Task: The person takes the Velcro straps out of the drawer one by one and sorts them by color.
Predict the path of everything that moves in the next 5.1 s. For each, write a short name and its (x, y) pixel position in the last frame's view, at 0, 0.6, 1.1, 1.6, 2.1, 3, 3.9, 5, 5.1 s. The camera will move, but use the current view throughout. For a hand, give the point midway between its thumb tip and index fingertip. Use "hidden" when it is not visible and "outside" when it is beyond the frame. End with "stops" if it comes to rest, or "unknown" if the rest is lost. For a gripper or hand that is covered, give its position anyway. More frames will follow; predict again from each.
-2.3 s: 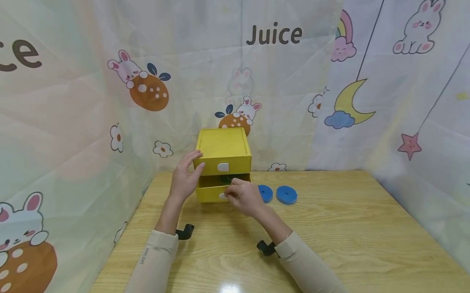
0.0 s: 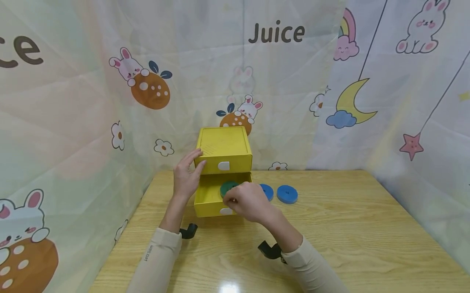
small green Velcro roll: hidden hidden hidden hidden (231, 187) (231, 189) (235, 181) (256, 177) (259, 178)
right hand: (226, 205) (226, 190) (227, 190) (225, 191) (231, 191) (230, 192) (232, 183) (253, 178) (256, 179)

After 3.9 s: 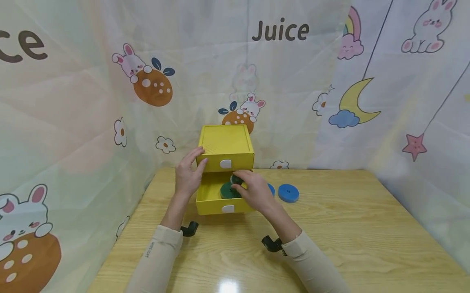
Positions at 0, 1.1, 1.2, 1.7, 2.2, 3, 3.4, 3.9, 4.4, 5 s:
small green Velcro roll: (237, 179) (258, 176) (261, 177) (278, 182) (292, 196) (293, 200) (292, 203) (292, 204) (292, 204) (295, 206)
right hand: (234, 181) (255, 177) (258, 178) (274, 184) (288, 199) (290, 205) (290, 209) (290, 209) (289, 207) (271, 189)

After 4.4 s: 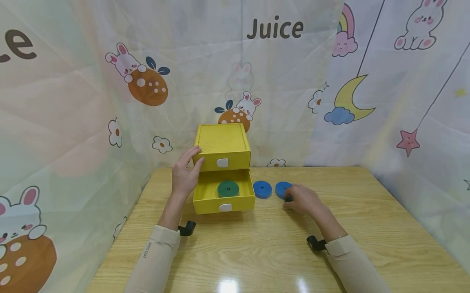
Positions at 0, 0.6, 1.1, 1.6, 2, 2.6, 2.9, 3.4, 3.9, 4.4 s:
right hand: (286, 205) (268, 187) (253, 181) (248, 182) (241, 185) (230, 192) (228, 192) (231, 196) stops

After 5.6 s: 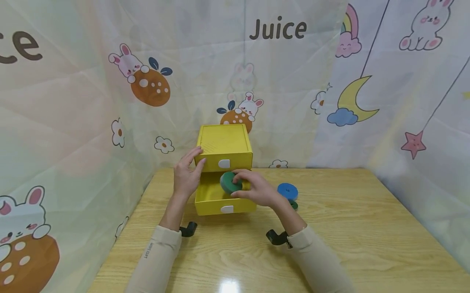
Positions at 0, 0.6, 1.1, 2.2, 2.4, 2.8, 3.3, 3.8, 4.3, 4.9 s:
large green Velcro roll: (231, 182) (235, 181) (241, 178) (266, 190) (267, 193) (270, 203) (270, 208) stops
right hand: (234, 191) (238, 189) (245, 186) (269, 196) (271, 200) (273, 209) (275, 213) (276, 216) (273, 210) (259, 190)

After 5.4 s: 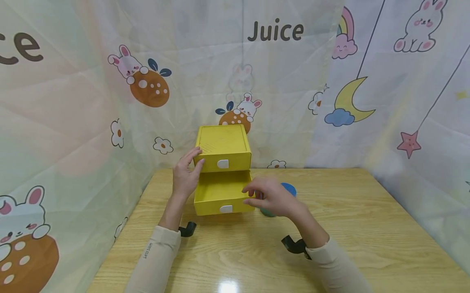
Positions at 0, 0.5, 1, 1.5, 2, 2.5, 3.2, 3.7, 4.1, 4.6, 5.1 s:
yellow drawer with white handle: (224, 202) (224, 202) (224, 202) (222, 201) (222, 200) (223, 197) (222, 193) (222, 189) (222, 187) (222, 182) (222, 179)
right hand: (245, 201) (236, 211) (230, 214) (228, 210) (227, 206) (228, 202) (227, 196) (227, 192) (227, 189) (227, 183) (226, 180)

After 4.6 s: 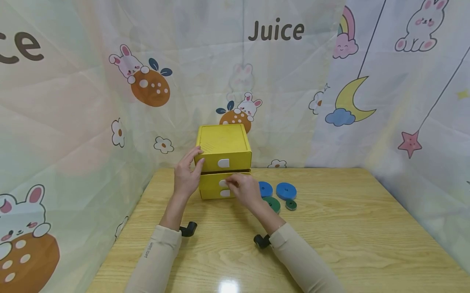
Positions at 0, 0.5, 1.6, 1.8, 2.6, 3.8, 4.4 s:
right hand: (227, 183) (226, 179) (227, 179) (228, 182) (227, 194) (228, 197) (228, 200)

